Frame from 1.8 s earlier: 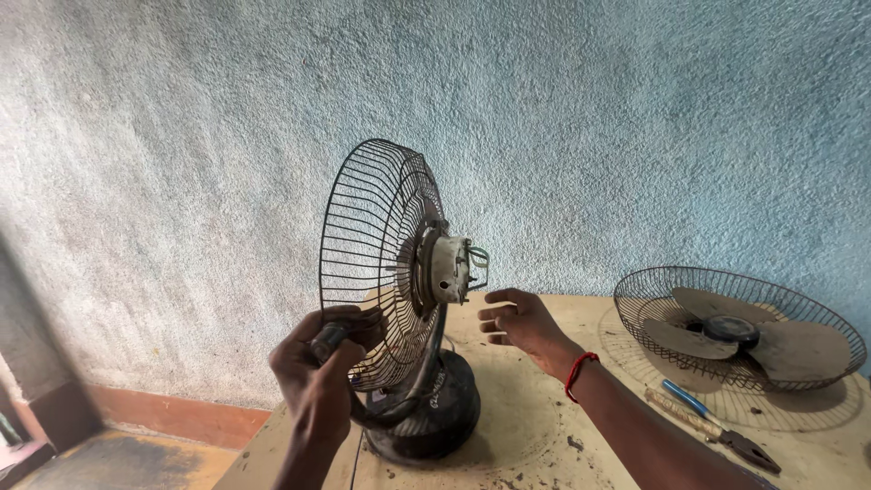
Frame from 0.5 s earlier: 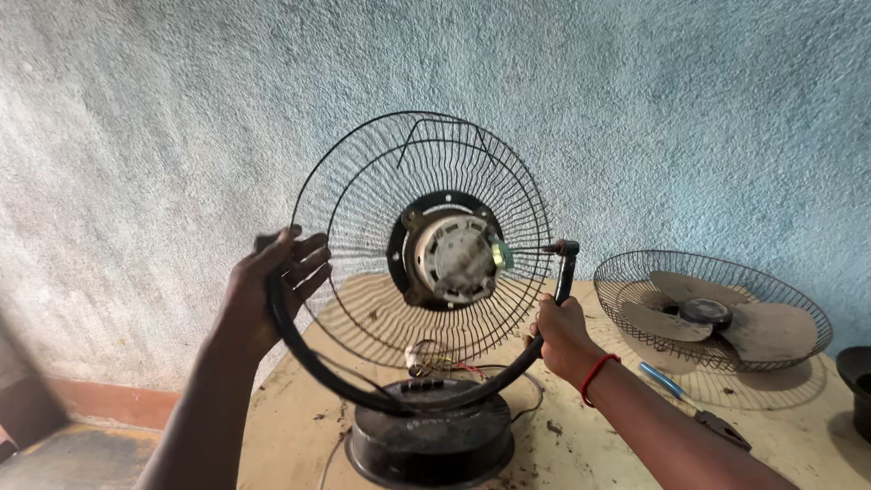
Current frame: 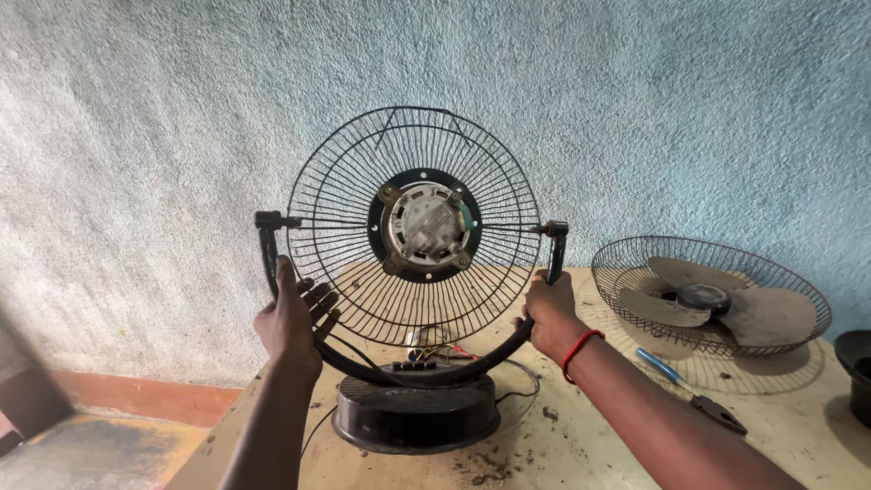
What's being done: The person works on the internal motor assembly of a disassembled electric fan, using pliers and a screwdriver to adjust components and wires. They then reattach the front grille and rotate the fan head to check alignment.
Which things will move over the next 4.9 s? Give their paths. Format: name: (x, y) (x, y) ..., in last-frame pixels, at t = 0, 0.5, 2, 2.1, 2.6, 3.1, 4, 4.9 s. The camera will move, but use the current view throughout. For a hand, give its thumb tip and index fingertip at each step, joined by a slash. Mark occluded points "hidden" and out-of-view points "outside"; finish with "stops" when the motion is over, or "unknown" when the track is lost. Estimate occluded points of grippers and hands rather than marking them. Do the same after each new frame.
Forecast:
left hand: (282, 260)/(310, 287) (317, 280)/(323, 301) (330, 280)/(326, 304) (332, 281)/(326, 304) (320, 283)/(319, 303) (318, 281)/(315, 304) (316, 283)/(314, 303) (315, 289)/(321, 306)
right hand: (536, 277)/(537, 281) (533, 266)/(529, 274) (546, 380)/(541, 370) (547, 375)/(537, 371) (544, 370)/(553, 373) (588, 379)/(598, 380) (594, 367)/(592, 363) (570, 301)/(560, 298)

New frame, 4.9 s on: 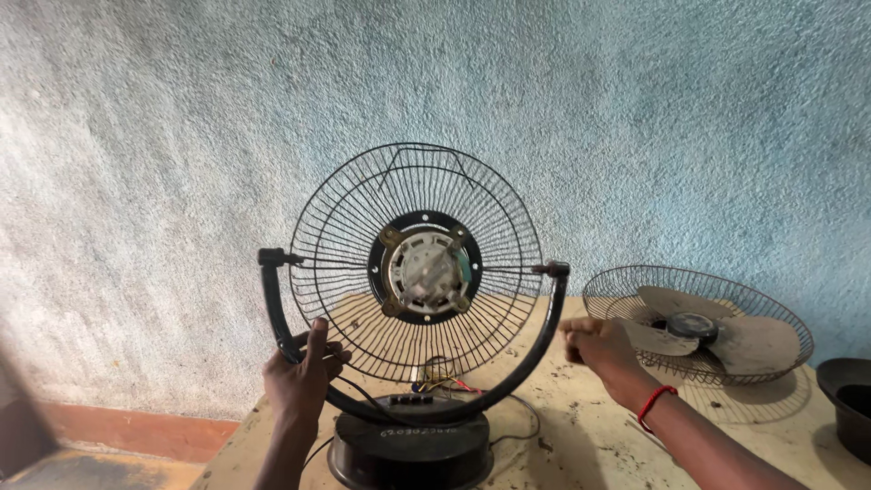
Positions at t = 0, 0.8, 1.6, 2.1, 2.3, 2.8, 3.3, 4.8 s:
black table fan with exposed motor: (419, 309) (426, 311) (420, 314) (415, 314) (414, 316) (400, 310) (393, 309) (391, 310)
left hand: (322, 323)/(327, 340) (328, 325)/(331, 340) (319, 329)/(327, 343) (316, 328)/(324, 345) (315, 329)/(324, 346) (303, 327)/(311, 343) (298, 327)/(304, 342) (299, 331)/(300, 348)
right hand: (569, 335)/(560, 331) (562, 350)/(560, 362) (578, 392)/(572, 393) (590, 391)/(583, 380) (620, 378)/(616, 374) (723, 404)/(725, 408) (725, 407)/(722, 398) (668, 428)/(665, 405)

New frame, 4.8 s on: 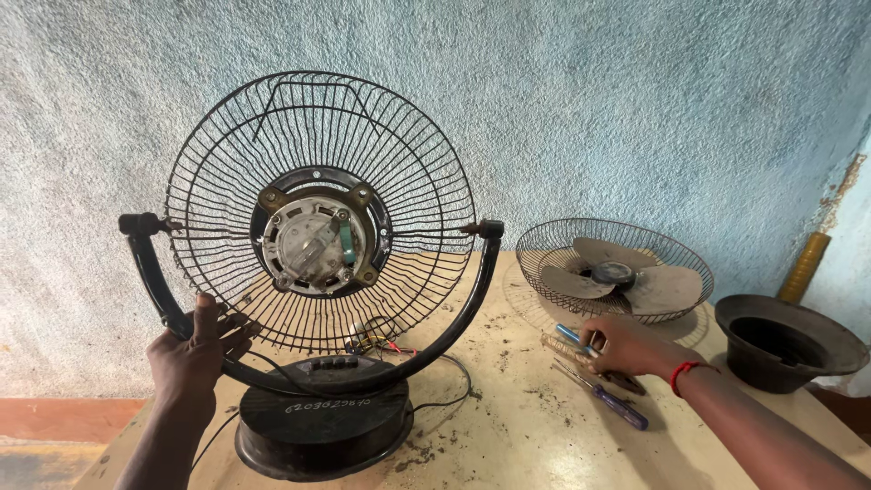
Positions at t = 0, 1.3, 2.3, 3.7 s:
black table fan with exposed motor: (318, 272) (370, 274) (408, 265) (417, 263)
left hand: (209, 300)/(215, 318) (264, 312)/(267, 311) (310, 302)/(313, 301) (315, 303)/(292, 279)
right hand: (590, 370)/(589, 350) (490, 289)/(499, 288) (516, 275)/(530, 271) (529, 275)/(555, 299)

